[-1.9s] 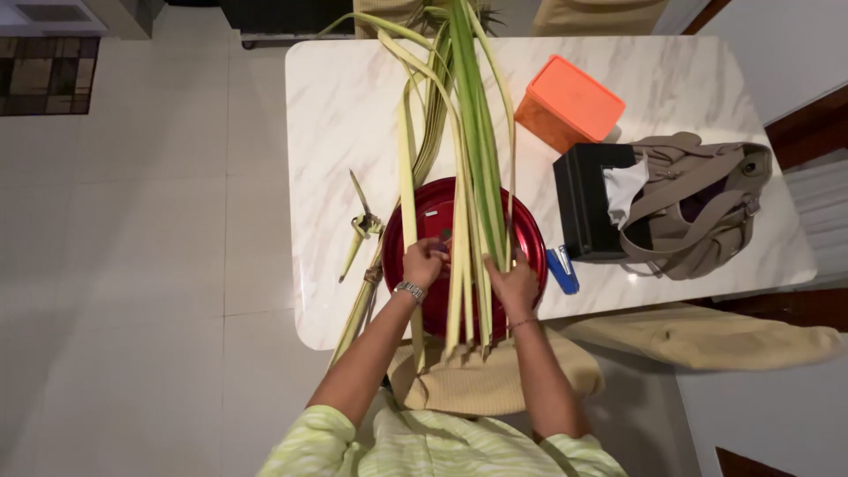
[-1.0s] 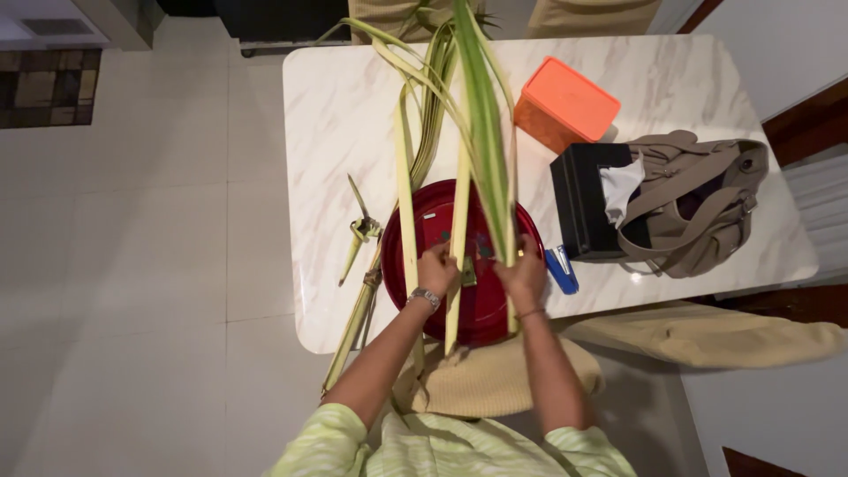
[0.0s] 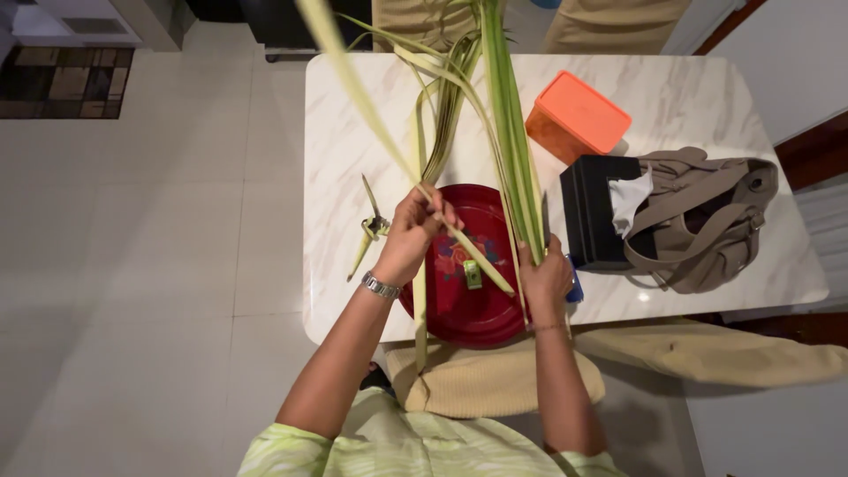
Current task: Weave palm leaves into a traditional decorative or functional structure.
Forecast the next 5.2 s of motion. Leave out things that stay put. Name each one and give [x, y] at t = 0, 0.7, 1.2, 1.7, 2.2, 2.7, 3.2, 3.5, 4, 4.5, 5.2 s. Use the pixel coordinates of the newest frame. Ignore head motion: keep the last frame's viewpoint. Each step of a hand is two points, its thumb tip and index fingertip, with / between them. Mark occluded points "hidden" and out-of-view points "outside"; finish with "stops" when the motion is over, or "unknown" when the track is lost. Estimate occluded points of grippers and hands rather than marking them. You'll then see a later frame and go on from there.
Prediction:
pale palm leaf with a thin green tip: [391, 146] [353, 276] [365, 297] [383, 293] [385, 296] [371, 296] [406, 259] [438, 265] [445, 260] [442, 257] [406, 305]
bunch of green and yellow palm leaves: [514, 152] [507, 168] stops
small knife: [528, 248] [510, 259] [534, 225] [477, 258] [474, 253] [490, 243] [560, 234] [467, 261] [462, 255] [458, 257] [447, 249]
left hand: [445, 218]/[443, 209] [449, 295]/[457, 295] [436, 263]/[450, 247] [447, 259]/[459, 260] [452, 247]/[463, 255] [443, 248]/[458, 259] [401, 258]/[410, 264] [428, 262]/[442, 263] [449, 250]/[450, 262] [439, 251]/[448, 258] [444, 259]/[446, 271]
right hand: [523, 244]/[544, 234] [486, 265]/[486, 259] [541, 229]/[542, 209] [489, 272]/[473, 261] [486, 270]/[474, 253] [503, 260]/[490, 242] [564, 244]/[543, 231] [480, 273]/[461, 259] [472, 271]/[458, 257] [467, 278]/[463, 252] [467, 278]/[451, 249]

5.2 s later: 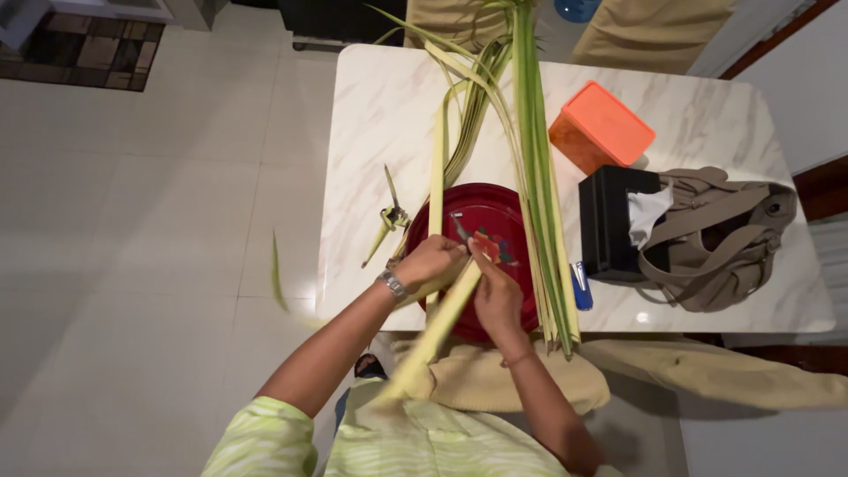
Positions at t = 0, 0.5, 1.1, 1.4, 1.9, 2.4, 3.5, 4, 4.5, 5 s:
pale palm leaf with a thin green tip: [424, 291] [424, 298] [388, 288] [342, 240] [364, 178] [431, 198] [435, 159] stops
long pale palm leaf: [436, 209] [436, 209] [436, 209] [436, 209] [436, 209] [489, 202] [466, 144] [372, 251] [365, 271] [343, 280]
short pale palm leaf piece: hidden [408, 319] [467, 263] [514, 231] [512, 224] stops
small knife: [468, 241] [462, 250] [535, 230] [621, 252] [585, 250] [540, 249] hidden hidden [507, 256] [486, 264]
left hand: [463, 252]/[463, 264] [454, 273]/[456, 281] [443, 263]/[439, 257] [413, 224]/[413, 222] [425, 269]/[419, 269] [446, 312]/[445, 307] [433, 50]/[432, 38] [297, 207]/[227, 206] [460, 251]/[457, 248] [464, 258]/[464, 254]
right hand: [485, 271]/[472, 240] [483, 268]/[491, 228] [509, 252]/[515, 232] [589, 257]/[594, 248] [442, 301]/[451, 292] [502, 278]/[505, 254] [533, 301]/[541, 301] [501, 266]/[505, 266] [493, 272]/[483, 265] [495, 277]/[486, 267]

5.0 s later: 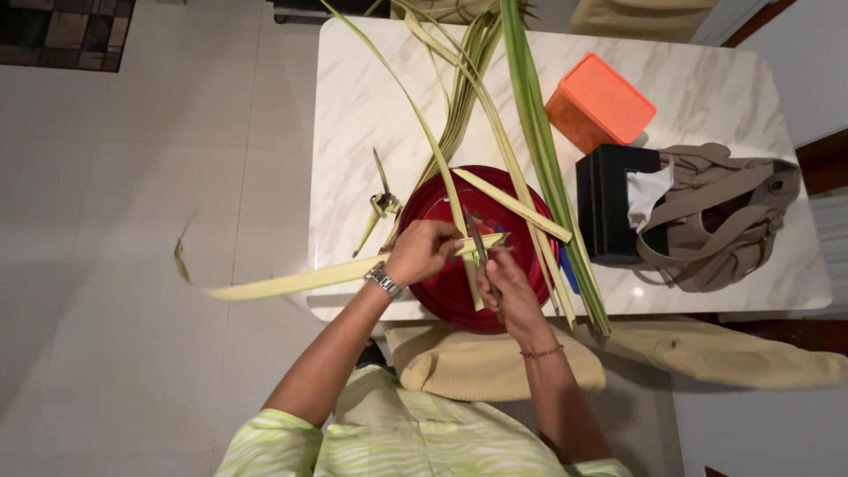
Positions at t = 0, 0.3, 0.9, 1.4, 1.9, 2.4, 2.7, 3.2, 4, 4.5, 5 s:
long pale palm leaf: [331, 274] [330, 324] [319, 328] [309, 332] [298, 291] [303, 289] [299, 288] [303, 289] [361, 295] [346, 310] [376, 289]
small knife: [481, 249] [474, 250] [469, 252] [471, 253] [472, 253] [473, 252] [474, 252] [473, 252] [520, 222] [527, 238] [578, 240]
left hand: [458, 244]/[458, 240] [450, 240]/[450, 244] [444, 237]/[448, 244] [451, 247]/[450, 259] [440, 247]/[433, 262] [444, 248]/[439, 257] [445, 249]/[440, 258] [446, 247]/[438, 258] [459, 254]/[459, 251] [469, 255]/[462, 248] [456, 273]/[445, 263]
right hand: [490, 262]/[480, 252] [478, 261]/[470, 240] [474, 269]/[469, 239] [479, 268]/[472, 230] [486, 266]/[473, 240] [489, 266]/[479, 252] [490, 264]/[482, 254] [489, 263]/[484, 263] [476, 238]/[477, 248] [495, 242]/[491, 248] [542, 240]/[545, 252]

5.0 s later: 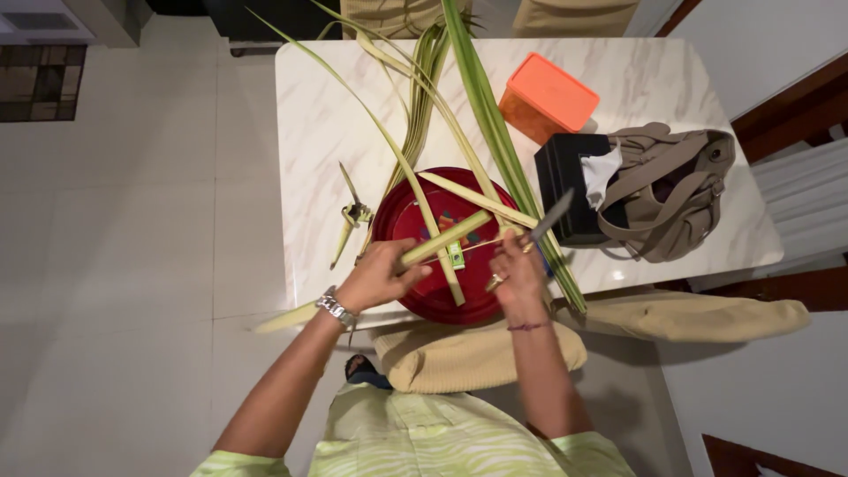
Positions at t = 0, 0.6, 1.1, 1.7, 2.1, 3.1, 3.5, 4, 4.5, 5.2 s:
long pale palm leaf: [351, 291] [349, 204] [385, 179] stops
broad pale palm leaf: [477, 163] [477, 163] [480, 167] [535, 153] [458, 164] [348, 288] [345, 323] [342, 314] [268, 326] [256, 335]
small knife: [543, 225] [525, 234] [534, 250] [568, 233] [514, 239] [446, 245] [435, 246] [439, 251] [440, 260] [438, 258]
left hand: [428, 268]/[417, 260] [401, 252]/[400, 243] [454, 277]/[454, 268] [459, 265]/[485, 252] [440, 228]/[463, 199] [418, 246]/[415, 256] [418, 242]/[422, 253] [418, 248]/[428, 262] [418, 258]/[417, 265] [416, 259]/[418, 266]
right hand: [510, 229]/[514, 241] [506, 245]/[510, 238] [534, 267]/[539, 256] [537, 254]/[533, 247] [490, 261]/[488, 252] [462, 251]/[438, 245] [448, 264]/[435, 244] [453, 272]/[443, 243] [455, 275]/[433, 249] [454, 274]/[438, 254]

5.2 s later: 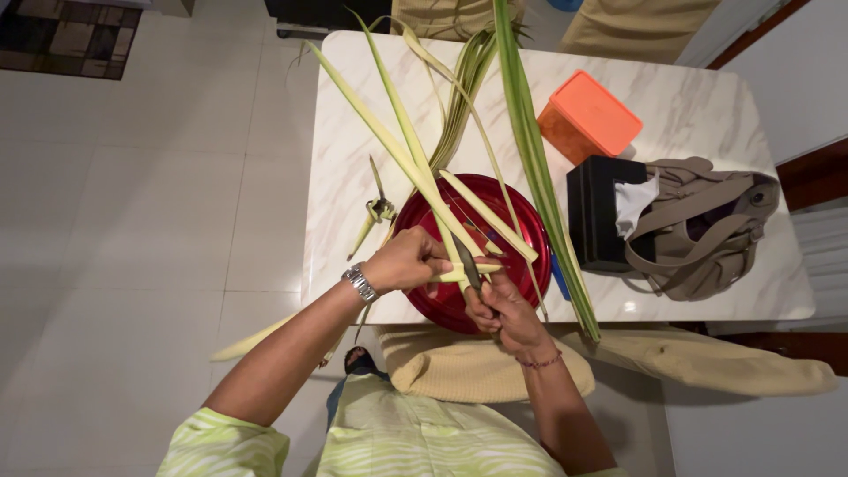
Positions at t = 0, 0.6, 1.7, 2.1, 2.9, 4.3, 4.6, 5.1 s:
broad pale palm leaf: [292, 322] [428, 279] [455, 271] [451, 263] [405, 244] [443, 190] [439, 197] [439, 197]
wide pale yellow palm leaf: hidden hidden hidden hidden hidden [535, 174] [526, 180] [508, 192]
bunch of green and yellow palm leaves: [533, 156] [533, 156] [533, 156] [533, 156] [533, 156] [550, 170] [548, 170] [556, 176]
small knife: [470, 268] [466, 271] [534, 244] [574, 252] [577, 289] [585, 269] [571, 271] [583, 271]
left hand: [449, 266]/[449, 273] [444, 268]/[437, 284] [472, 274]/[466, 272] [465, 268]/[454, 267] [364, 251]/[368, 245] [479, 259]/[492, 241] [546, 240]/[521, 223] [526, 231]/[505, 221]
right hand: [485, 286]/[471, 264] [489, 282]/[470, 263] [487, 260]/[492, 257] [522, 263]/[526, 261] [597, 272]/[595, 270] [565, 289]/[558, 287] [546, 297]/[542, 285] [555, 288]/[559, 276]

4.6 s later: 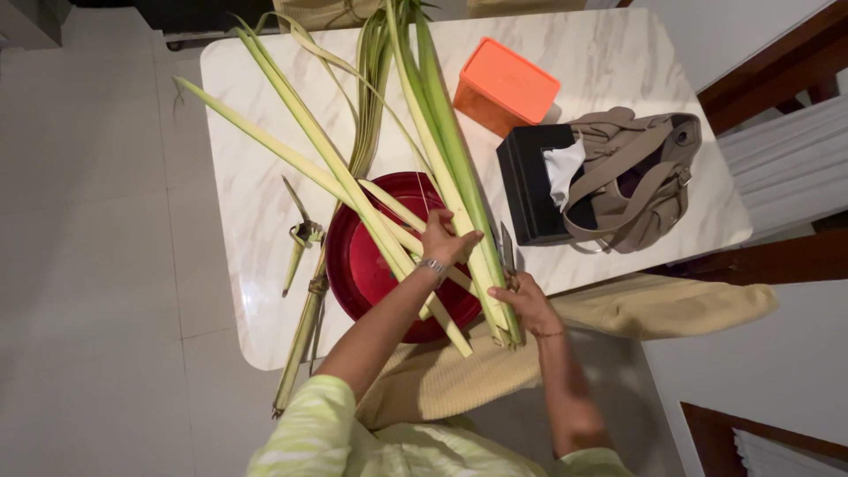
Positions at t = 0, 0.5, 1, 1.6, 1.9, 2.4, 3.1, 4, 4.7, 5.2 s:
wide pale yellow palm leaf: [444, 172] [431, 186] [386, 168] [234, 195] [118, 311] [270, 378] [315, 355] [270, 381] [232, 386] [289, 366]
bunch of green and yellow palm leaves: [462, 159] [472, 163] [438, 155] stops
small knife: [509, 258] [521, 256] [508, 254] [464, 264] [467, 258] [401, 263] [404, 287] [394, 296] [397, 297] [453, 289]
left hand: [478, 232]/[450, 217] [459, 223]/[436, 216] [436, 210]/[427, 200] [300, 227]/[258, 202] outside [370, 299]/[374, 297] [373, 283]/[387, 294] [377, 307]/[383, 320] [363, 312]/[365, 323] [364, 311]/[363, 326]
right hand: [489, 291]/[484, 278] [496, 281]/[499, 265] [489, 274]/[491, 264] [441, 280]/[444, 274] [449, 270]/[453, 264] [400, 284]/[386, 273] [416, 297]/[399, 279] [408, 318]/[385, 298] [418, 312]/[405, 300] [440, 326]/[421, 271]

